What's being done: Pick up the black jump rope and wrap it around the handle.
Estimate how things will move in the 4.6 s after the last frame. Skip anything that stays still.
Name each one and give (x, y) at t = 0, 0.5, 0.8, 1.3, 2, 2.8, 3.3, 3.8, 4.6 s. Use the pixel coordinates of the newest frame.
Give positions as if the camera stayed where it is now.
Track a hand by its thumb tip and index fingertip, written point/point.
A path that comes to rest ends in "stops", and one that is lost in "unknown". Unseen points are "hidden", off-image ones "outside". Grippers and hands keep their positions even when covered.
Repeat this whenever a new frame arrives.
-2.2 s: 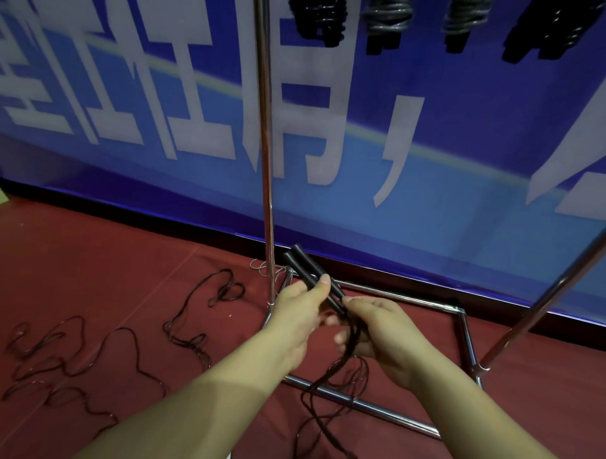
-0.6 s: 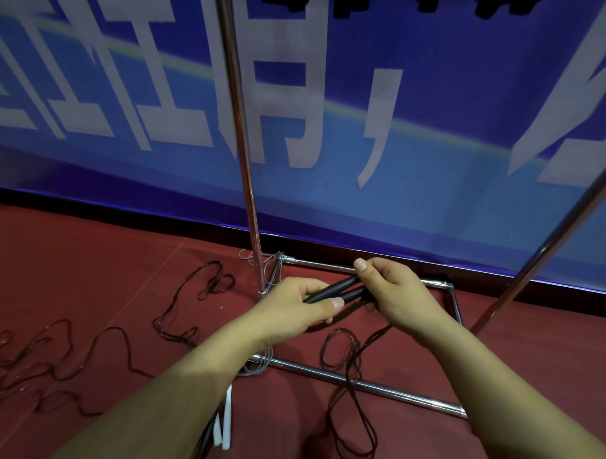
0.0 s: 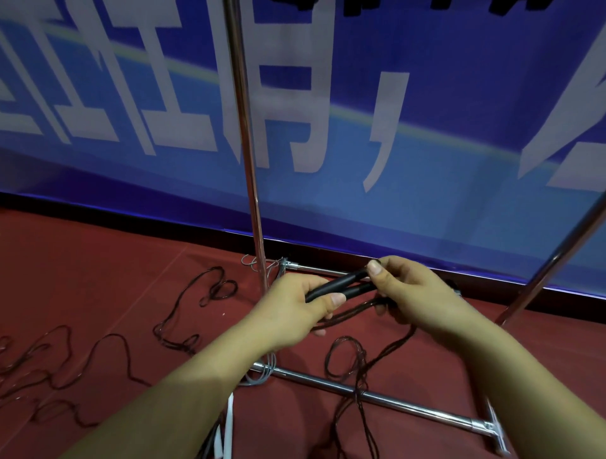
black jump rope: (341, 289) (335, 287) (333, 289) (332, 302) (326, 303) (328, 309) (342, 333) (347, 314) (304, 276)
left hand: (339, 297)/(337, 307) (333, 295)/(324, 305) (329, 301)/(324, 309) (327, 299)/(322, 332) (325, 305)/(323, 330) (327, 315)/(322, 335) unknown
right hand: (369, 260)/(361, 275) (390, 318)/(414, 324) (396, 304)/(420, 313) (400, 278)/(405, 296) (387, 288)/(392, 296) (400, 279)/(411, 295) (395, 271)/(404, 284) (393, 278)/(414, 293) (361, 295)/(374, 307)

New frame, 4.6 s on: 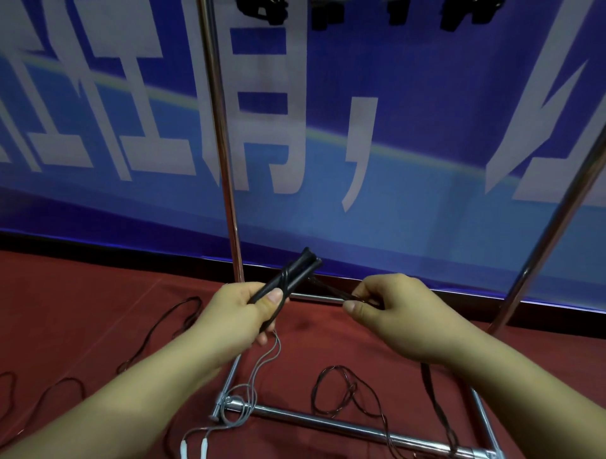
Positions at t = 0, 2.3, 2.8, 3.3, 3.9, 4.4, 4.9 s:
black jump rope: (282, 283) (330, 339) (331, 337) (344, 337) (298, 279) (272, 289) (294, 327)
right hand: (343, 299)/(357, 311) (348, 293)/(362, 319) (346, 280)/(362, 311) (342, 284)/(365, 313) (327, 295)/(323, 325) (308, 336)/(314, 352) (336, 304)/(326, 307)

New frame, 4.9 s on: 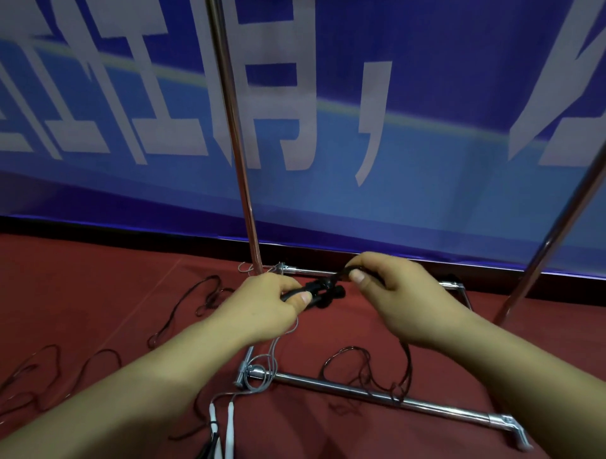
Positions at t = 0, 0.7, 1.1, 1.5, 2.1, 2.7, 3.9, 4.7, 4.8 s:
black jump rope: (311, 294) (361, 331) (351, 283) (309, 262) (282, 271) (319, 299) (368, 310) (311, 260) (311, 260)
left hand: (306, 290)/(306, 299) (357, 326)/(341, 340) (342, 283)/(356, 290) (310, 270)/(301, 291) (283, 273)/(259, 298) (314, 307)/(311, 310) (359, 318)/(362, 321) (312, 267)/(311, 277) (315, 267)/(315, 271)
right hand: (352, 271)/(342, 274) (363, 294)/(375, 279) (370, 287)/(370, 292) (349, 279)/(352, 288) (350, 292)/(355, 304) (360, 257)/(358, 270) (358, 277)/(371, 291) (332, 270)/(348, 301) (329, 268)/(341, 299)

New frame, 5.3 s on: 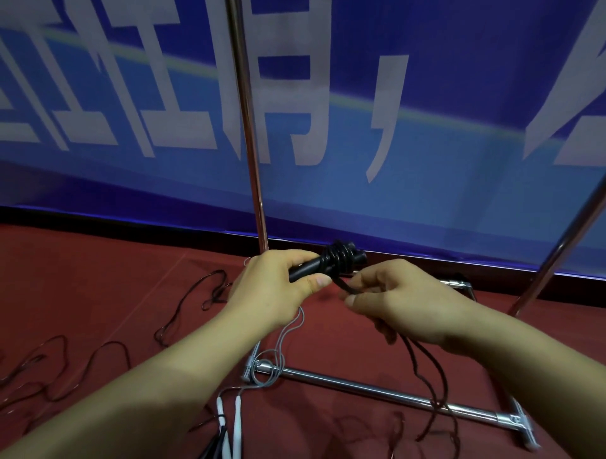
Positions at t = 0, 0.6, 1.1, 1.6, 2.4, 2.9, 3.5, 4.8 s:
black jump rope: (326, 264) (353, 299) (380, 320) (400, 309) (355, 255) (305, 241) (320, 265) (402, 303)
left hand: (329, 275)/(327, 262) (359, 313)/(346, 306) (376, 333)/(361, 333) (395, 322)/(380, 333) (352, 276)/(354, 274) (305, 252)/(304, 252) (316, 277)/(316, 282) (375, 325)/(387, 321)
right hand: (344, 298)/(345, 304) (358, 284)/(373, 299) (372, 285)/(392, 282) (391, 259)/(400, 271) (366, 268)/(363, 291) (352, 291)/(359, 309) (357, 266)/(366, 293) (381, 257)/(388, 273)

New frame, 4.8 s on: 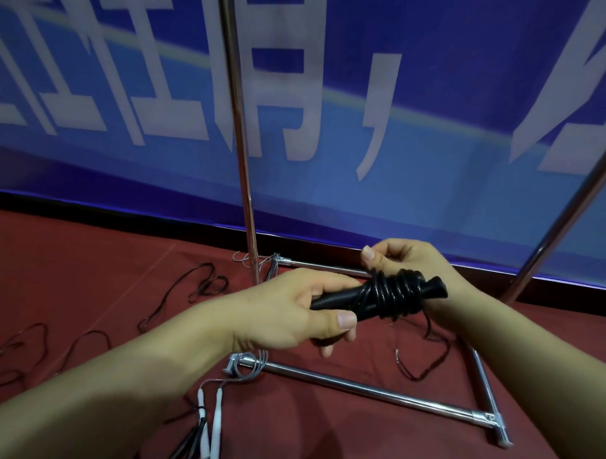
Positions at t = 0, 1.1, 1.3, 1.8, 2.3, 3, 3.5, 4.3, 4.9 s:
black jump rope: (377, 296) (305, 247) (295, 246) (313, 286) (341, 340) (362, 270) (315, 236) (306, 264) (350, 306)
left hand: (349, 317)/(361, 313) (297, 261)/(298, 260) (286, 261)/(286, 261) (302, 296)/(296, 295) (318, 346)/(318, 342) (341, 300)/(347, 282) (314, 258)/(307, 255) (303, 283)/(289, 281) (339, 321)/(333, 314)
right hand: (359, 251)/(366, 267) (324, 279)/(335, 296) (324, 283)/(353, 304) (344, 263)/(344, 281) (341, 277)/(338, 284) (358, 277)/(361, 281) (333, 267)/(329, 291) (330, 280)/(339, 293) (344, 269)/(371, 276)

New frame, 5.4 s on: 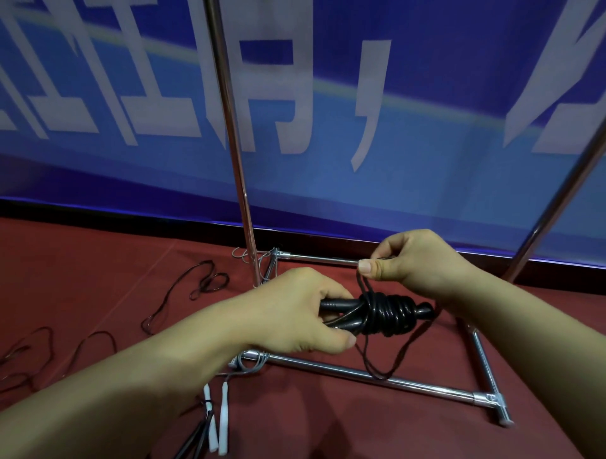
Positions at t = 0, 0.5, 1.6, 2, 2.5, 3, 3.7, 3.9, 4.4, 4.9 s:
black jump rope: (375, 314) (381, 301) (298, 225) (301, 246) (308, 260) (353, 306) (393, 302) (382, 272) (319, 242) (311, 246)
left hand: (350, 338)/(345, 331) (353, 324)/(348, 320) (302, 246)/(290, 251) (301, 262)/(290, 269) (305, 270)/(290, 283) (336, 314)/(320, 315) (358, 318)/(359, 319) (353, 294)/(360, 291) (312, 260)/(309, 259) (306, 258)/(297, 260)
right hand: (355, 268)/(370, 271) (354, 263)/(360, 279) (316, 271)/(330, 292) (326, 252)/(343, 280) (330, 255)/(350, 286) (343, 253)/(347, 266) (361, 263)/(371, 271) (359, 275)/(376, 284) (327, 278)/(324, 290) (329, 284)/(329, 293)

